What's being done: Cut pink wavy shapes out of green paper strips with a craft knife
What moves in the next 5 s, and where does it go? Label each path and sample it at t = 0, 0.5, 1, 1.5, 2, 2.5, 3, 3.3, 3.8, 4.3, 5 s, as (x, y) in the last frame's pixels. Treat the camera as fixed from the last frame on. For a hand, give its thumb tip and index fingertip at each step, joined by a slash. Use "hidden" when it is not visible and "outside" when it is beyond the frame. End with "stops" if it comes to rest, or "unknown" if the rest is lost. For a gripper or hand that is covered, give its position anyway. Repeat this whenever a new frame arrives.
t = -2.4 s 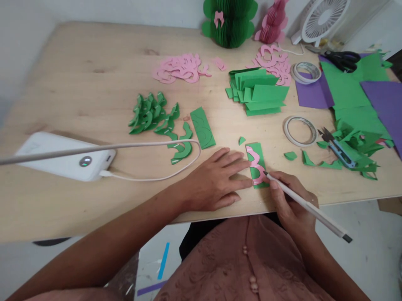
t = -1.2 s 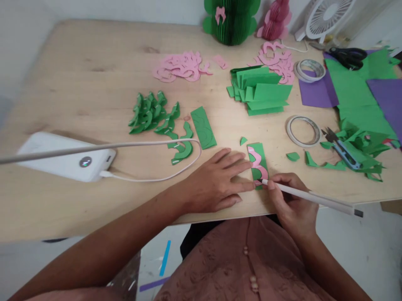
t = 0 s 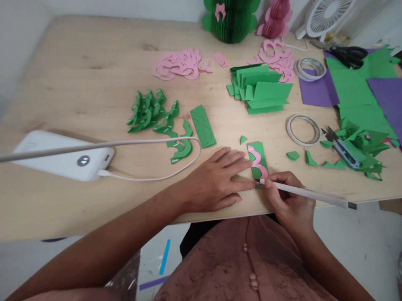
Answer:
white pen with dark tip: (306, 193) (308, 194) (308, 195) (308, 195) (310, 195) (311, 195) (311, 195) (313, 195) (314, 195) stops
right hand: (266, 180)/(266, 184) (267, 180)/(268, 184) (267, 180)/(268, 184) (267, 181)/(268, 184) (269, 180)/(270, 183) (270, 180)/(272, 183) (270, 180)/(272, 184) (272, 179)/(273, 184) stops

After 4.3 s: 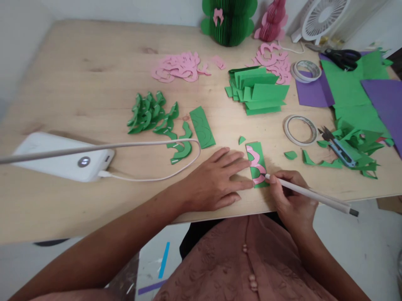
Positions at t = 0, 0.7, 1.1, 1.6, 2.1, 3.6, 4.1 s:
white pen with dark tip: (310, 194) (310, 196) (310, 196) (313, 194) (309, 194) (316, 194) (306, 202)
right hand: (271, 177)/(272, 181) (271, 178)/(273, 182) (269, 180)/(272, 183) (272, 178)/(273, 183) (270, 178)/(271, 183) (276, 178)/(277, 183) (275, 178)/(270, 171)

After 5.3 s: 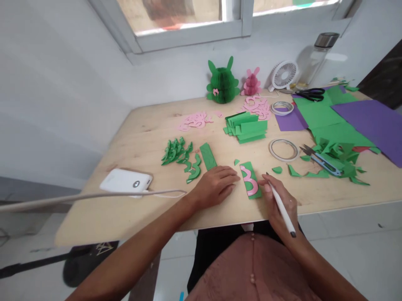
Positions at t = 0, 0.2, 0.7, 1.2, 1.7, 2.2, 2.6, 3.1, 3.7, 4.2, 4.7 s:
white pen with dark tip: (281, 207) (281, 206) (279, 207) (279, 206) (272, 204) (272, 204) (282, 205) (284, 206) (299, 197) (278, 164) (279, 163)
pink wavy paper template: (249, 179) (249, 179) (247, 177) (245, 173) (239, 172) (226, 168) stops
left hand: (234, 185)/(240, 182) (238, 186)/(244, 181) (256, 195)/(254, 192) (253, 189)/(252, 191) (246, 186)/(245, 189) (227, 188)/(229, 189) (233, 194)/(236, 194) (248, 208)/(254, 194) (247, 205)/(251, 193) (249, 193)/(251, 185) (249, 193)/(252, 184)
right hand: (265, 187)/(262, 176) (265, 187)/(261, 177) (265, 190)/(260, 179) (266, 190)/(261, 180) (262, 189)/(256, 180) (261, 190)/(255, 180) (269, 189)/(263, 179) (268, 189)/(262, 180) (275, 184)/(267, 176) (256, 163)/(257, 163) (257, 165)/(258, 166)

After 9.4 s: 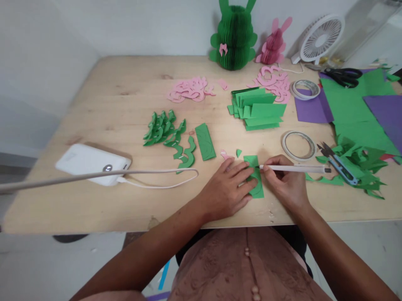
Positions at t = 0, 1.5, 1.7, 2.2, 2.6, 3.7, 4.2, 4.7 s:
white pen with dark tip: (293, 169) (305, 175) (313, 191) (306, 192) (305, 191) (302, 189) stops
left hand: (252, 196)/(256, 184) (251, 195)/(255, 189) (255, 206)/(261, 194) stops
right hand: (265, 167)/(266, 169) (276, 166)/(268, 163) (279, 180)/(274, 174) (274, 186)/(274, 189) (274, 184)/(275, 188) (271, 182)/(271, 185) stops

